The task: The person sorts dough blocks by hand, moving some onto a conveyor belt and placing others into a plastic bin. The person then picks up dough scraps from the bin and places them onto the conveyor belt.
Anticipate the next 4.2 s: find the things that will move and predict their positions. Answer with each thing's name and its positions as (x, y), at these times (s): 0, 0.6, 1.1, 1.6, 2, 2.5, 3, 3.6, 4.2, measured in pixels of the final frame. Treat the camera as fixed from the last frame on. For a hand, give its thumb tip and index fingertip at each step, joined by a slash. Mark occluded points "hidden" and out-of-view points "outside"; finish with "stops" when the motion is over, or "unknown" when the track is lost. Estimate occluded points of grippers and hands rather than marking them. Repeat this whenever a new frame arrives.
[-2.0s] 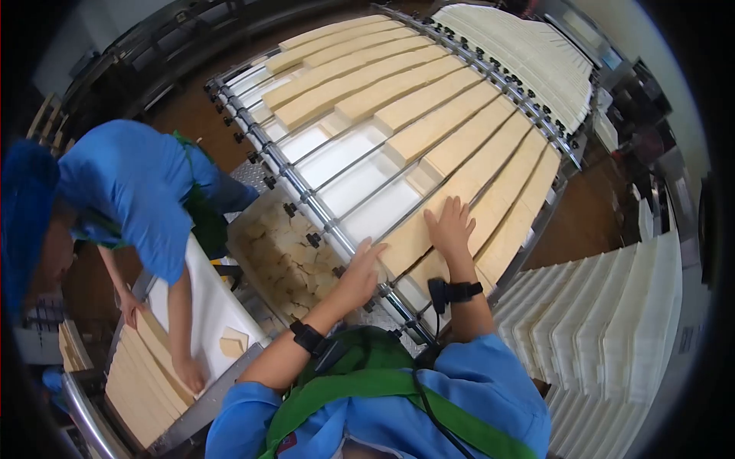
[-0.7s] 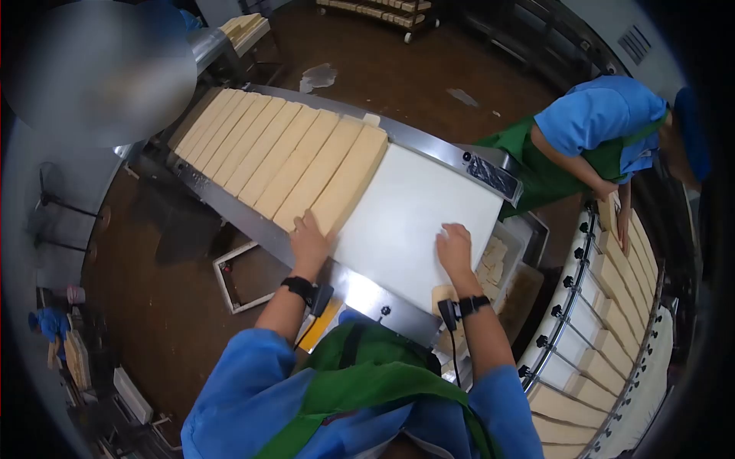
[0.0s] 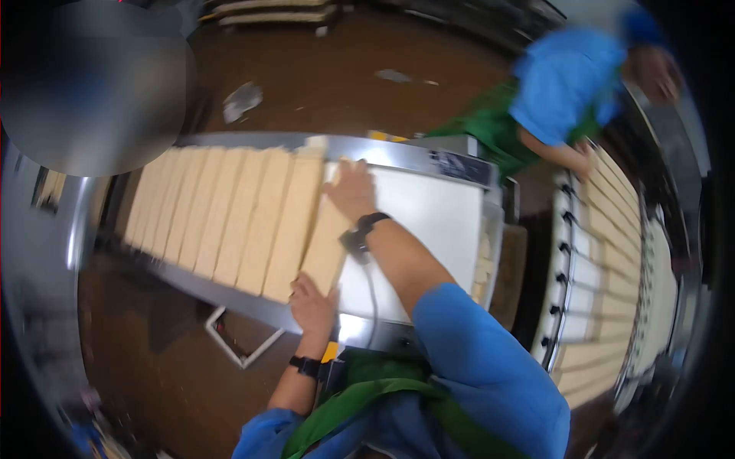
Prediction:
long dough block: (328, 233) (497, 277) (574, 267) (589, 271) (594, 277) (602, 281) stops
thin dough scrap: hidden hidden (573, 258) (580, 266) (550, 281) hidden hidden hidden hidden
left hand: (336, 291)/(297, 272) (450, 307)/(451, 272) (565, 282)/(582, 255) (575, 272)/(585, 256) (542, 288)/(553, 268) (551, 303)/(554, 291) (516, 298)/(516, 285) (359, 300)/(351, 290) (467, 332)/(466, 320)
right hand: (328, 186)/(345, 161) (530, 262)/(548, 265) (607, 269)/(608, 280) (591, 269)/(599, 269) (576, 268)/(581, 263) (573, 270)/(581, 263) (576, 269)/(581, 262) (575, 270)/(580, 262) (573, 264)/(576, 257)

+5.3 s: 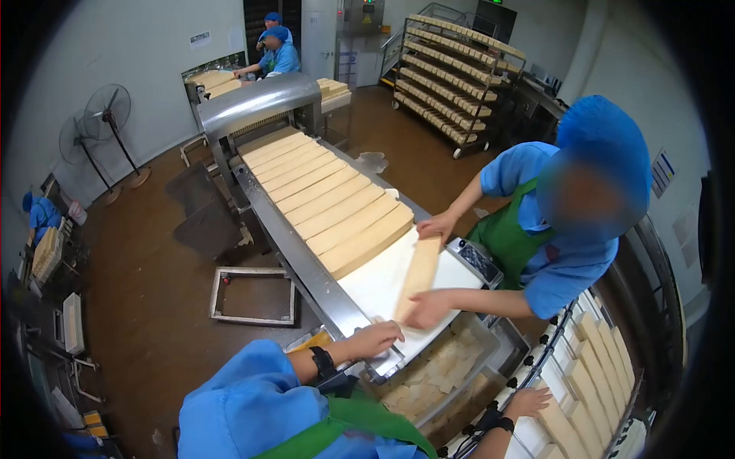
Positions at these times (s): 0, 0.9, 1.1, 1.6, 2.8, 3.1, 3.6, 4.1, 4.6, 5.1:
long dough block: (370, 242) (376, 236) (375, 237) (407, 265) (509, 448) (513, 457) outside stops
long dough block: (340, 211) (340, 211) (340, 211) (340, 211) (340, 211) (340, 211) (340, 211) (340, 211) (367, 224) (365, 220)
thin dough scrap: hidden hidden hidden hidden (499, 424) (496, 441) (470, 393) hidden hidden hidden
left hand: (394, 343)/(402, 341) (349, 281)/(336, 251) (348, 280)/(337, 250) (364, 290)/(364, 259) (491, 433)/(512, 421) (492, 443)/(509, 435) (456, 379)/(464, 372) (342, 267)/(332, 252) stops
right hand: (532, 391)/(548, 389) (401, 256)/(421, 247) (394, 223)/(412, 217) (438, 254)/(458, 263) outside outside (502, 424)/(513, 419) (402, 321)/(399, 317) (386, 247)/(402, 236) (390, 216)/(409, 214)

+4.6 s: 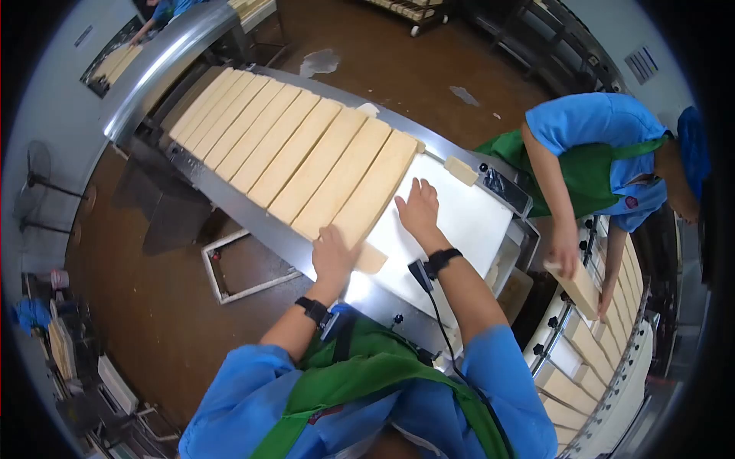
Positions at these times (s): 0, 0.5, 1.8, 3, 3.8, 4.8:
long dough block: (374, 189) (375, 197) (593, 381) (603, 414) stops
left hand: (357, 247)/(331, 227) (362, 252)/(334, 228) (558, 353)/(575, 342) (455, 340)/(466, 333) (456, 349)/(454, 347) (454, 347)/(458, 346)
right hand: (399, 200)/(415, 179) (393, 157)/(415, 145) (577, 368)/(580, 372) (528, 345)/(536, 337) stops

